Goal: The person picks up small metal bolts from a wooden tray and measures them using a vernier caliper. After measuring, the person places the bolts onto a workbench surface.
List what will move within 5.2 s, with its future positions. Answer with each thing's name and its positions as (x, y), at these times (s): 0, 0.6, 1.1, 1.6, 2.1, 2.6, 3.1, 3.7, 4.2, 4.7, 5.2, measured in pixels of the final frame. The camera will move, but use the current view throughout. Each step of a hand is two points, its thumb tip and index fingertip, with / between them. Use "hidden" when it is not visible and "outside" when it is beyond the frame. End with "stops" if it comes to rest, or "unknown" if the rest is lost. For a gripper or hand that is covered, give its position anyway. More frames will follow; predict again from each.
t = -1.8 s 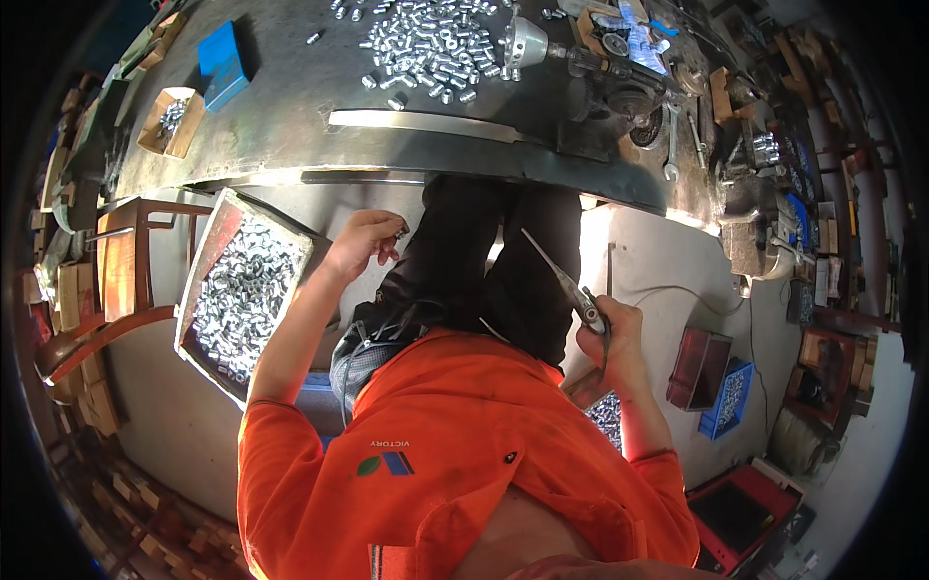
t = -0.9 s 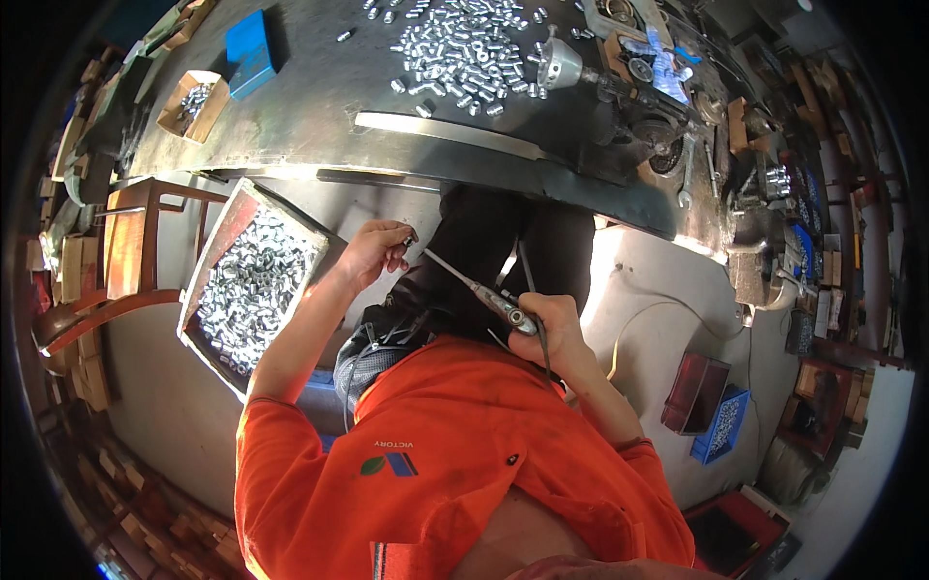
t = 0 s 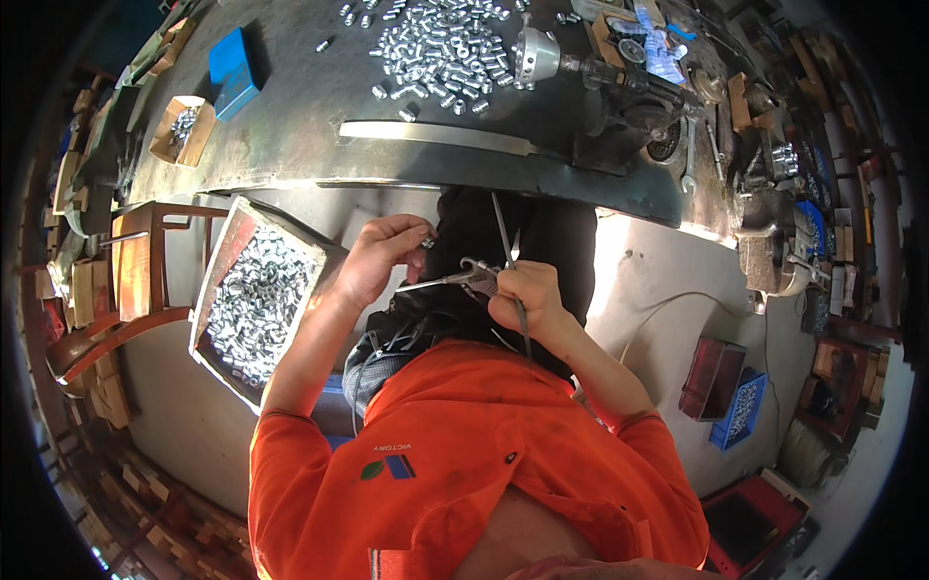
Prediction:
metal air blow gun: (476, 277) (492, 278) (493, 272) (484, 276) (482, 279) (485, 278) (487, 279) (497, 304) (472, 282) stops
thin round file: (512, 275) (517, 284) (514, 280) (542, 280) (527, 314) (553, 283) (554, 289) (541, 271) (534, 274) stops
small silver fitting: (428, 241) (482, 269) (485, 267) (447, 229) (438, 230) (450, 185) hidden hidden hidden hidden hidden
left hand: (423, 228)/(434, 235) (473, 262)/(482, 265) (477, 257)/(482, 256) (456, 242)/(453, 228) (433, 238)/(438, 219) (446, 194)/(450, 178) (441, 81)/(445, 58) (502, 258)/(515, 263) (270, 298)/(271, 291) (287, 307)/(280, 298) (274, 304)/(275, 294)
right hand: (500, 300)/(514, 298) (504, 305)/(523, 307) (498, 293)/(512, 300) (525, 286)/(546, 302) (513, 323)/(542, 333) (536, 290)/(559, 308) (538, 292)/(550, 315) (527, 281)/(546, 297) (527, 283)/(542, 301) (530, 290)/(548, 305) (522, 289)/(541, 304)

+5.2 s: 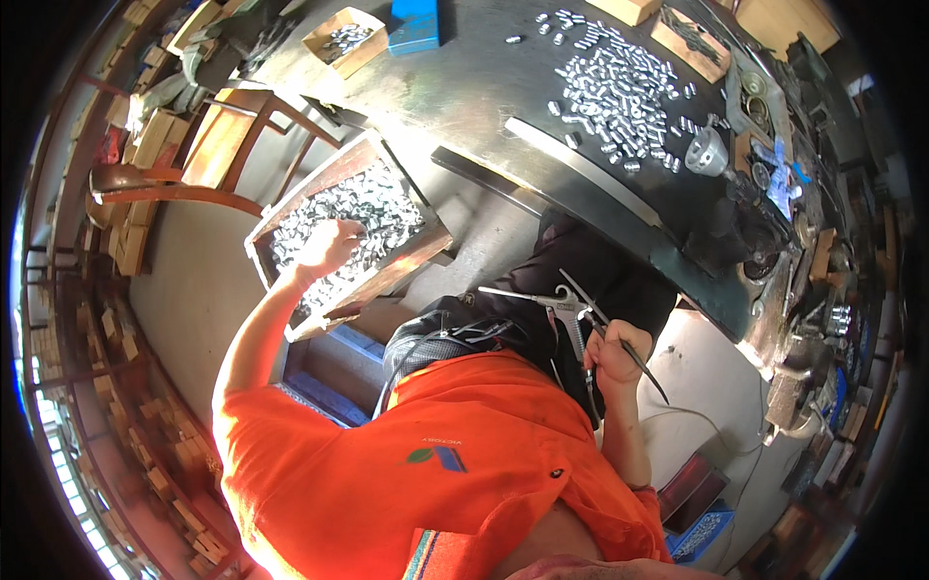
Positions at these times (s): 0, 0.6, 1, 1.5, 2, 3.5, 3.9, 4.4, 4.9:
metal air blow gun: (568, 312) (584, 307) (588, 304) (582, 305) (590, 307) (572, 310) (567, 310) (575, 307) (590, 304)
thin round file: (617, 333) (603, 342) (591, 339) (604, 337) (594, 366) (606, 351) (603, 352) (595, 343) (590, 340)
small silver fitting: (361, 232) (549, 290) (556, 307) (559, 290) (544, 269) hidden hidden hidden hidden
small silver fitting: hidden hidden hidden hidden hidden hidden (378, 242) (460, 244) (557, 314)
left hand: (356, 243)/(361, 234) (538, 270)/(558, 286) (552, 289)/(559, 298) (561, 302)/(569, 289) (538, 275)/(550, 262) (377, 247)/(370, 239) (380, 247)/(377, 237) (448, 240)/(457, 231) (554, 301)/(556, 306)
right hand: (601, 336)/(612, 355) (586, 350)/(604, 354) (572, 348)/(594, 348) (588, 343)/(604, 350) (578, 383)/(605, 383) (592, 351)/(605, 367) (590, 352)/(604, 369) (581, 349)/(600, 364) (572, 353)/(595, 354)

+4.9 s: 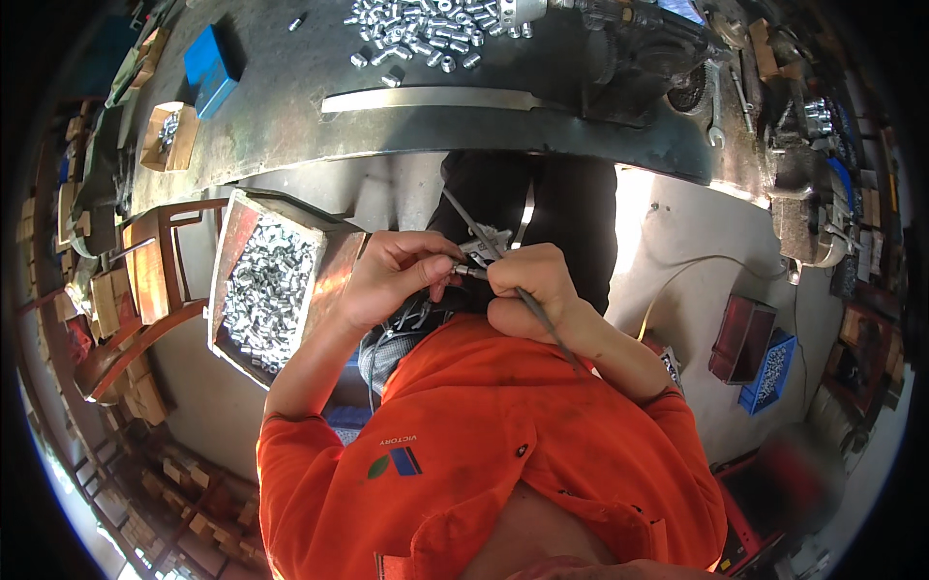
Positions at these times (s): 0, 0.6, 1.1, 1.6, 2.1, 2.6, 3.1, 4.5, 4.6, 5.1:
metal air blow gun: (491, 241) (490, 250) (485, 244) (490, 249) (487, 249) (488, 250) (484, 249) (473, 247) (466, 240) (484, 250)
thin round file: (512, 280) (542, 284) (509, 280) (564, 265) (553, 268) (553, 272) (522, 279) (503, 275) (492, 256) (551, 254)
small silver fitting: (462, 270) (424, 220) (459, 235) (403, 27) hidden hidden hidden hidden hidden hidden
small silver fitting: hidden hidden hidden hidden hidden hidden (431, 259) (435, 219) (452, 224) (341, 6)
left hand: (449, 260)/(458, 261) (433, 231)/(431, 213) (448, 245)/(460, 222) (413, 32)/(412, 14) (292, 247)/(284, 230) (295, 263)/(294, 253) (436, 278)/(439, 250) (432, 231)/(437, 209) (447, 234)/(455, 213) (370, 4)/outside
right hand: (500, 302)/(523, 294) (533, 304)/(555, 304) (495, 292)/(513, 290) (548, 277)/(570, 292) (543, 276)/(559, 293) (526, 293)/(553, 293) (505, 296)/(531, 292) (487, 286)/(506, 286) (479, 269)/(493, 271) (539, 261)/(562, 281)

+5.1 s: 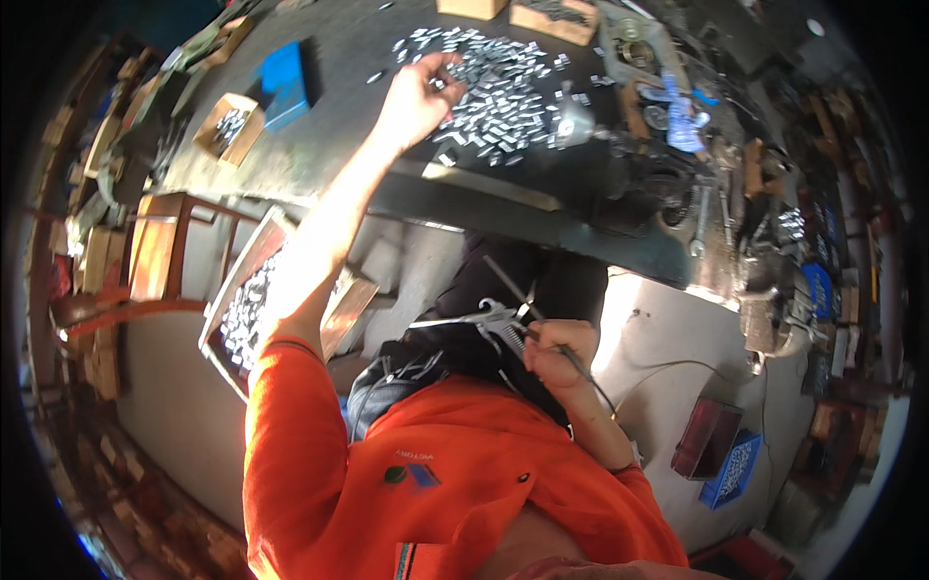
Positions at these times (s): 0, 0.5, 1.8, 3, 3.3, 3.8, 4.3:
thin round file: (552, 333) (543, 333) (525, 337) (556, 338) (552, 339) (537, 321) (557, 333)
small silver fitting: hidden hidden (482, 319) (483, 173) (463, 111) hidden hidden
left hand: (463, 91)/(465, 69) (303, 292)/(298, 279) (481, 333)/(488, 317) (482, 182)/(486, 168) (464, 102)/(466, 99) (276, 272)/(275, 258) (326, 283)/(320, 267)
right hand: (540, 338)/(557, 356) (533, 339)/(544, 355) (510, 350)/(526, 350) (539, 341)/(558, 356) (534, 344)/(556, 358) (527, 340)/(540, 358) (536, 345)/(558, 355)

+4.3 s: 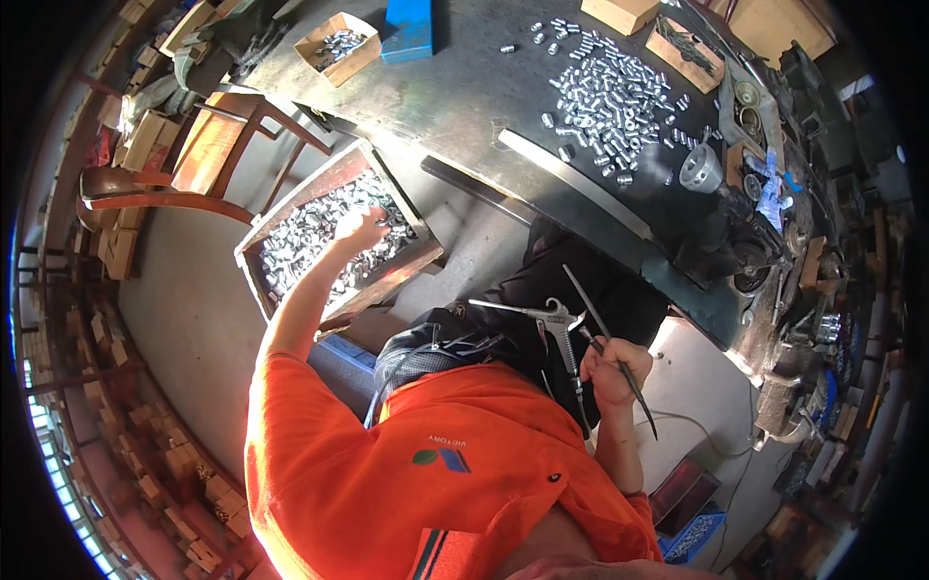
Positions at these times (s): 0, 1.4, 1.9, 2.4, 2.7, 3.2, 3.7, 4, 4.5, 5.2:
metal air blow gun: (557, 322) (567, 315) (574, 320) (559, 303) (571, 325) (561, 322) (556, 322) (555, 320) (556, 322) (577, 319)
thin round file: (613, 348) (582, 339) (597, 365) (566, 328) (618, 349) (610, 356) (603, 351) (601, 354) (601, 354) (583, 352)
small silver fitting: hidden (553, 304) (521, 252) (552, 290) (577, 215) hidden hidden hidden hidden hidden
left hand: (375, 231)/(373, 214) (557, 308)/(562, 304) (518, 258)/(529, 246) (538, 289)/(555, 278) (570, 219)/(580, 205) (458, 143)/(456, 127) (361, 233)/(365, 227) (363, 238)/(360, 236) (367, 226)/(367, 222) (548, 301)/(550, 313)
right hand: (588, 354)/(608, 369) (563, 342)/(580, 351) (581, 373)/(601, 385) (548, 337)/(564, 340) (600, 345)/(612, 364) (595, 358)/(604, 379) (587, 354)/(598, 372) (586, 357)/(596, 375) (588, 354)/(598, 372) (562, 363)/(586, 365)

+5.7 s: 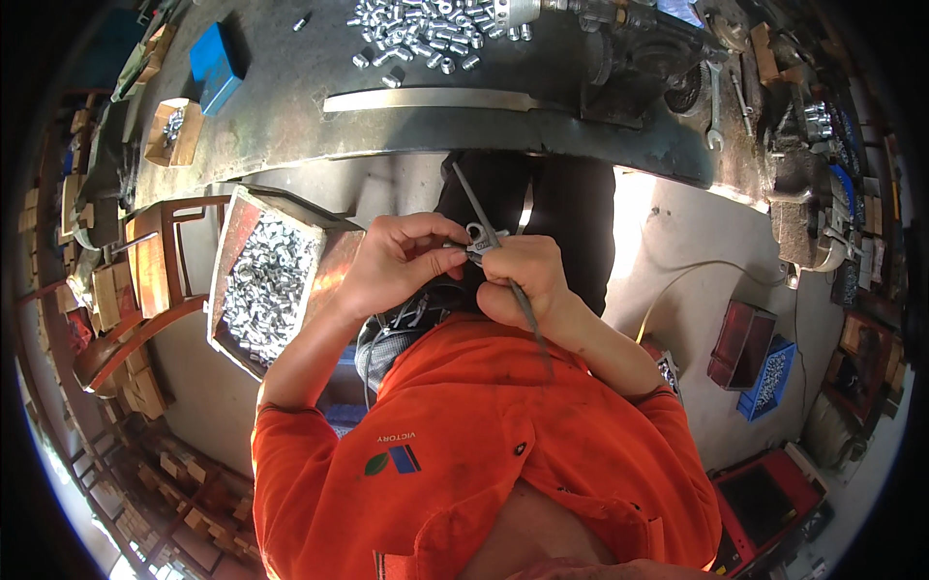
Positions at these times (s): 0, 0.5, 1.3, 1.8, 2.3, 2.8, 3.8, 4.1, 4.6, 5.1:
thin round file: (505, 268) (535, 288) (541, 246) (566, 264) (546, 264) (554, 265) (527, 276) (512, 274) (540, 274) (526, 310)
small silver fitting: (456, 248) (414, 200) (434, 157) hidden hidden hidden hidden hidden hidden hidden
small silver fitting: hidden hidden hidden hidden hidden (321, 251) (448, 257) (460, 262) (429, 224) (421, 222)
left hand: (460, 253)/(467, 241) (420, 211)/(420, 194) (437, 160)/(439, 141) (336, 99)/(332, 76) (322, 242)/(318, 239) (320, 261)/(320, 246) (427, 246)/(456, 250) (444, 251)/(459, 253) (433, 236)/(432, 220) (423, 232)/(421, 216)
right hand: (489, 287)/(507, 284) (523, 305)/(548, 306) (526, 260)/(551, 273) (547, 274)/(565, 296) (533, 272)/(553, 292) (540, 274)/(558, 293) (511, 286)/(537, 290) (498, 294)/(519, 289) (521, 281)/(548, 291) (518, 332)/(542, 329)

